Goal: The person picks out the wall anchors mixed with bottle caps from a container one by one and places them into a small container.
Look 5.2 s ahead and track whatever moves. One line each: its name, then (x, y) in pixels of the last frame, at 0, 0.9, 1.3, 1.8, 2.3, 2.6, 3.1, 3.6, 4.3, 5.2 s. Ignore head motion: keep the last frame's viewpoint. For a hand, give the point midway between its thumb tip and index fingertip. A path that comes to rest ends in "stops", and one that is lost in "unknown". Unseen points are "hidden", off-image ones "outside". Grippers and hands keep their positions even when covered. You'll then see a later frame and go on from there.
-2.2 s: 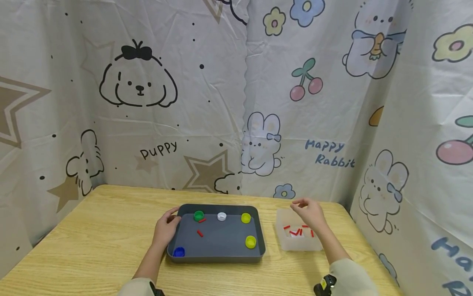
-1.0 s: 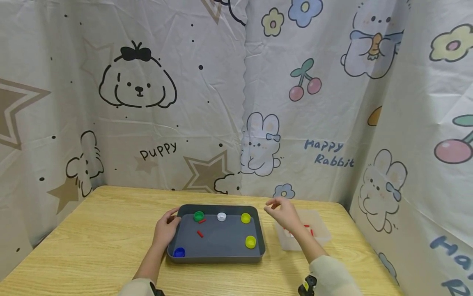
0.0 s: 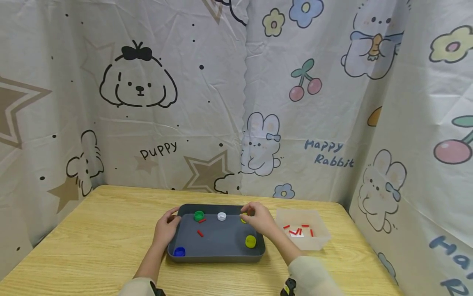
red wall anchor: (200, 234) (200, 234) (200, 234) (200, 234) (199, 232) (199, 234) (198, 234) (203, 231) (212, 225) (233, 220)
right hand: (241, 213) (217, 224) (208, 229) (202, 232) (201, 233) (202, 234) (203, 233) (206, 231) (216, 225) (236, 219)

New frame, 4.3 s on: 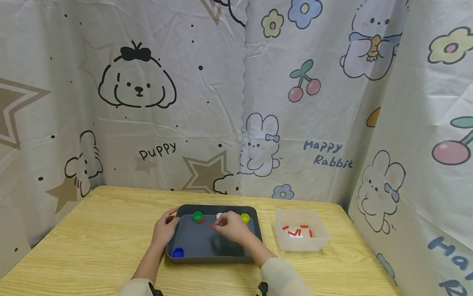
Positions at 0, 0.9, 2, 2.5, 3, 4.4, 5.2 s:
red wall anchor: (211, 226) (232, 220) (261, 212) (272, 210) (281, 210) (302, 214) (309, 217)
right hand: (215, 226) (235, 220) (263, 212) (273, 210) (281, 210) (303, 215) (310, 217)

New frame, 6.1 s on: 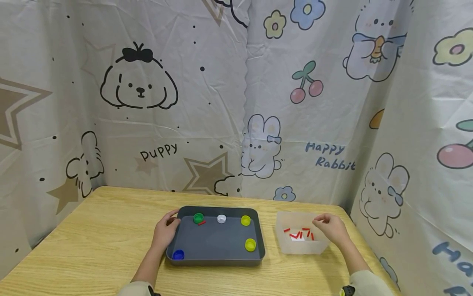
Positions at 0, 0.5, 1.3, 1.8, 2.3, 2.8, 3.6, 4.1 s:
right hand: (312, 220) (313, 219) (305, 214) (296, 210) (286, 208) (276, 207) (256, 208) (239, 212)

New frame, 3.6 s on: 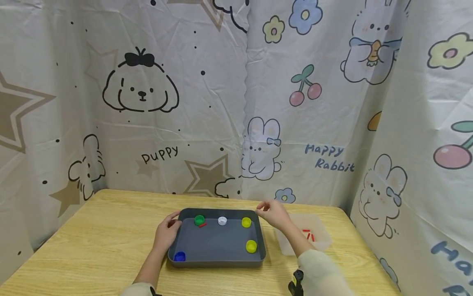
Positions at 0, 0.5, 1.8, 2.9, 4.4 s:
right hand: (256, 209) (239, 213) (208, 227) stops

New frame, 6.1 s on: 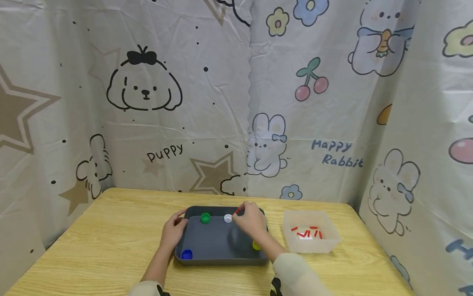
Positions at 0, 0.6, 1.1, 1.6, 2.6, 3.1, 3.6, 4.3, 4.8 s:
red wall anchor: (238, 210) (255, 206) (269, 203) (282, 202) (302, 205) (312, 210) (320, 215) (320, 235) (320, 235)
right hand: (236, 212) (253, 207) (267, 205) (281, 203) (300, 204) (309, 210) (316, 215) stops

